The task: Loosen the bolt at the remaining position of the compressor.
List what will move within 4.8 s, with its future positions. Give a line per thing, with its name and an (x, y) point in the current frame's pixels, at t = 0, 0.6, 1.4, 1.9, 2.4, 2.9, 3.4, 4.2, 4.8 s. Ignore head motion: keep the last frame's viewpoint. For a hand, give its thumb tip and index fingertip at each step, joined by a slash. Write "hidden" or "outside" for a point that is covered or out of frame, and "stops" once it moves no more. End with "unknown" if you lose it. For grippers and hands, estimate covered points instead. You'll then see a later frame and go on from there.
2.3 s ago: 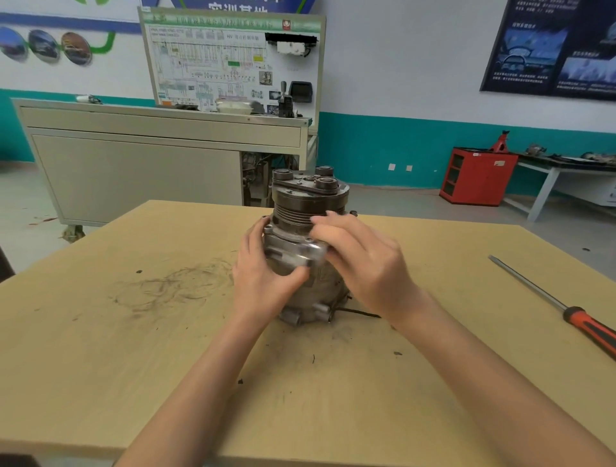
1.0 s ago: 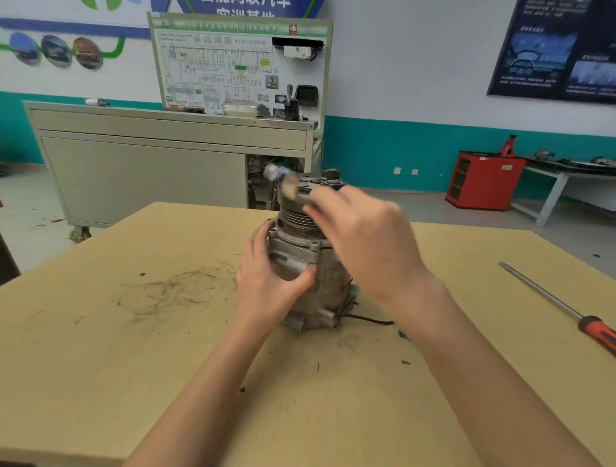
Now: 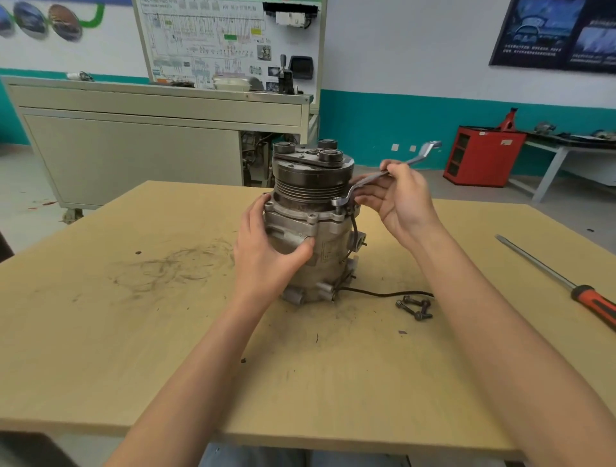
metal compressor with pulley: (313, 229) (313, 229) (313, 229) (313, 229) (311, 227) (312, 231) (308, 228) (297, 224) (297, 224)
silver offset ring wrench: (385, 172) (350, 210) (455, 294) (461, 272) (418, 316) (455, 260) (453, 255) (439, 172) (326, 150)
dark flange bolt: (339, 210) (387, 258) (440, 312) stops
dark flange bolt: hidden hidden (364, 196) (364, 196) (364, 196) (364, 196) (364, 196) (364, 196) (326, 197)
left hand: (313, 237)/(272, 192) (314, 237)/(271, 191) (311, 238)/(270, 193) (311, 239)/(270, 192) (297, 235)/(268, 183) (286, 236)/(250, 183) (259, 222)/(236, 188) (255, 216)/(259, 207) (255, 218)/(256, 209)
right hand: (387, 168)/(380, 169) (331, 206)/(336, 197) (436, 301)/(445, 306) (453, 281)/(457, 288) (399, 332)/(422, 341) (442, 246)/(426, 274) (449, 242)/(432, 258) (414, 167)/(396, 167) (308, 159)/(326, 164)

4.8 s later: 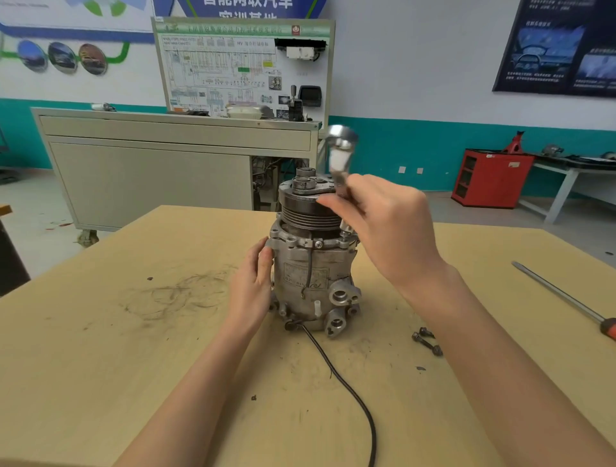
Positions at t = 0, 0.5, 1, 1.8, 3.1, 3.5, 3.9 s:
silver offset ring wrench: (342, 183) (287, 234) (377, 203) (272, 218) (328, 167) (263, 226) (269, 219)
left hand: (267, 246)/(267, 236) (265, 246)/(277, 242) (265, 245)/(274, 238) (264, 247)/(271, 243) (265, 245)/(275, 239) (265, 248)/(272, 243) (263, 248)/(272, 247)
right hand: (324, 192)/(341, 196) (298, 222)/(312, 230) (373, 195)/(369, 199) (296, 213)/(296, 226) (316, 168)/(325, 174) (291, 222)/(284, 235) (301, 213)/(293, 231)

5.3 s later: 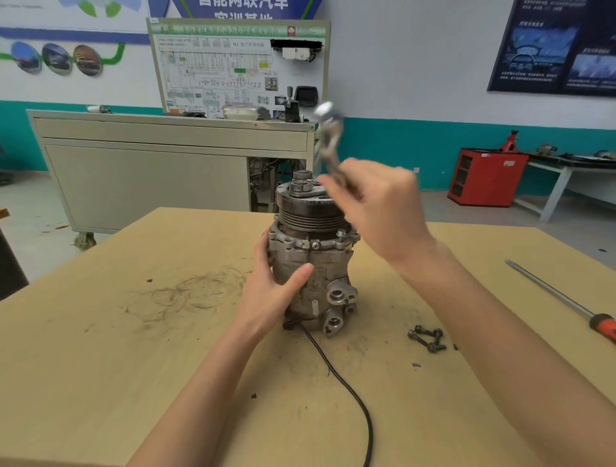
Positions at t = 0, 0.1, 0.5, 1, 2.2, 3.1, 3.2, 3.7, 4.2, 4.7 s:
silver offset ring wrench: (335, 171) (289, 192) (266, 249) (294, 244) (300, 231) (414, 225) (419, 212) (305, 196) (325, 220) (380, 202)
right hand: (322, 174)/(330, 186) (295, 196)/(309, 201) (282, 227)/(287, 238) (295, 233)/(303, 230) (319, 230)/(321, 232) (373, 216)/(357, 216) (395, 208)/(376, 210) (314, 204)/(328, 204) (328, 223)/(327, 222) (378, 196)/(370, 196)

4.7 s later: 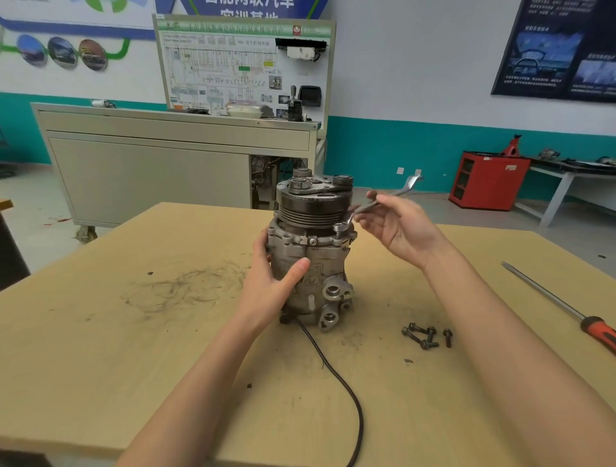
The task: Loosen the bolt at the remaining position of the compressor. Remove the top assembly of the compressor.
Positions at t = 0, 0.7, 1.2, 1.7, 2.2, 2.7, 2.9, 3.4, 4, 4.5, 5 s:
metal compressor with pulley: (312, 252) (312, 252) (312, 252) (312, 252) (312, 252) (312, 252) (312, 252) (312, 252) (312, 252) (309, 226) (316, 198)
silver offset ring wrench: (377, 201) (273, 226) (381, 211) (373, 215) (429, 215) (441, 307) (446, 300) (462, 309) (452, 298) stops
dark flange bolt: (340, 234) (339, 234) (339, 234) (339, 232) (398, 228) (431, 327) (420, 318) stops
left hand: (310, 259)/(272, 223) (314, 257)/(271, 225) (309, 259)/(271, 223) (311, 256)/(272, 222) (308, 260)/(270, 222) (307, 256)/(271, 224) (305, 261)/(272, 224) (306, 261)/(272, 223) (293, 210)/(248, 181) (327, 206)/(292, 167) (331, 189)/(296, 149)
right hand: (375, 195)/(368, 195) (301, 220)/(296, 226) (379, 206)/(368, 208) (350, 213)/(348, 218) (399, 213)/(398, 218) (427, 311)/(434, 314) (434, 292)/(441, 300) (463, 304)/(467, 312) (423, 217)/(419, 218) (312, 216)/(324, 185) (328, 200)/(330, 170)

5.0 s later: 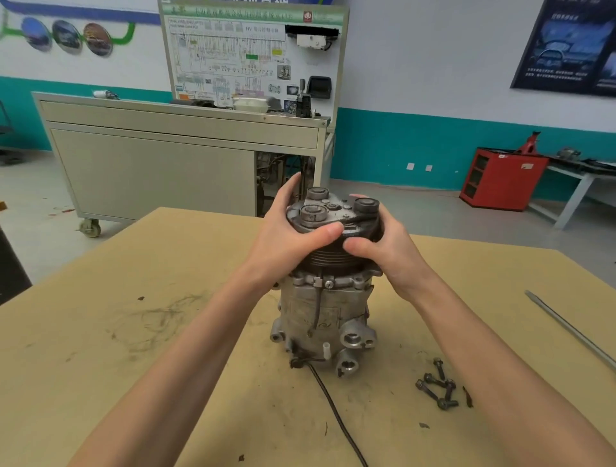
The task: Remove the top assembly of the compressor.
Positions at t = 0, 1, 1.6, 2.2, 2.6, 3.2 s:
metal compressor with pulley: (327, 284) (328, 300) (332, 302) (318, 320) (320, 318) (323, 312)
left hand: (343, 231)/(303, 175) (345, 243)/(303, 180) (351, 285)/(290, 174) (322, 270)/(267, 175) (314, 235)/(294, 216) (338, 264)/(306, 195)
right hand: (339, 246)/(342, 202) (343, 254)/(345, 219) (336, 290)/(355, 203) (316, 271)/(322, 207) (310, 236)/(304, 224) (339, 255)/(334, 194)

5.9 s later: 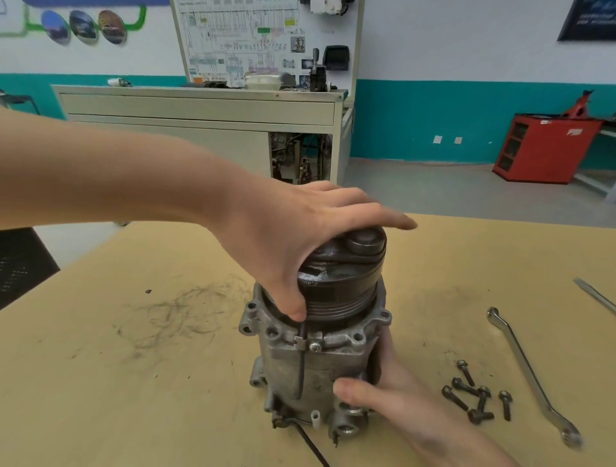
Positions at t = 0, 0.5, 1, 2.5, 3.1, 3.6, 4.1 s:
metal compressor with pulley: (318, 332) (317, 335) (297, 339) (309, 350) (270, 322) (271, 307) (274, 309)
right hand: (328, 404)/(351, 293) (356, 355)/(359, 275) (338, 336)/(359, 223) (328, 255)/(319, 198) (218, 219)/(246, 208) (220, 223)/(240, 252) (219, 228)/(252, 246)

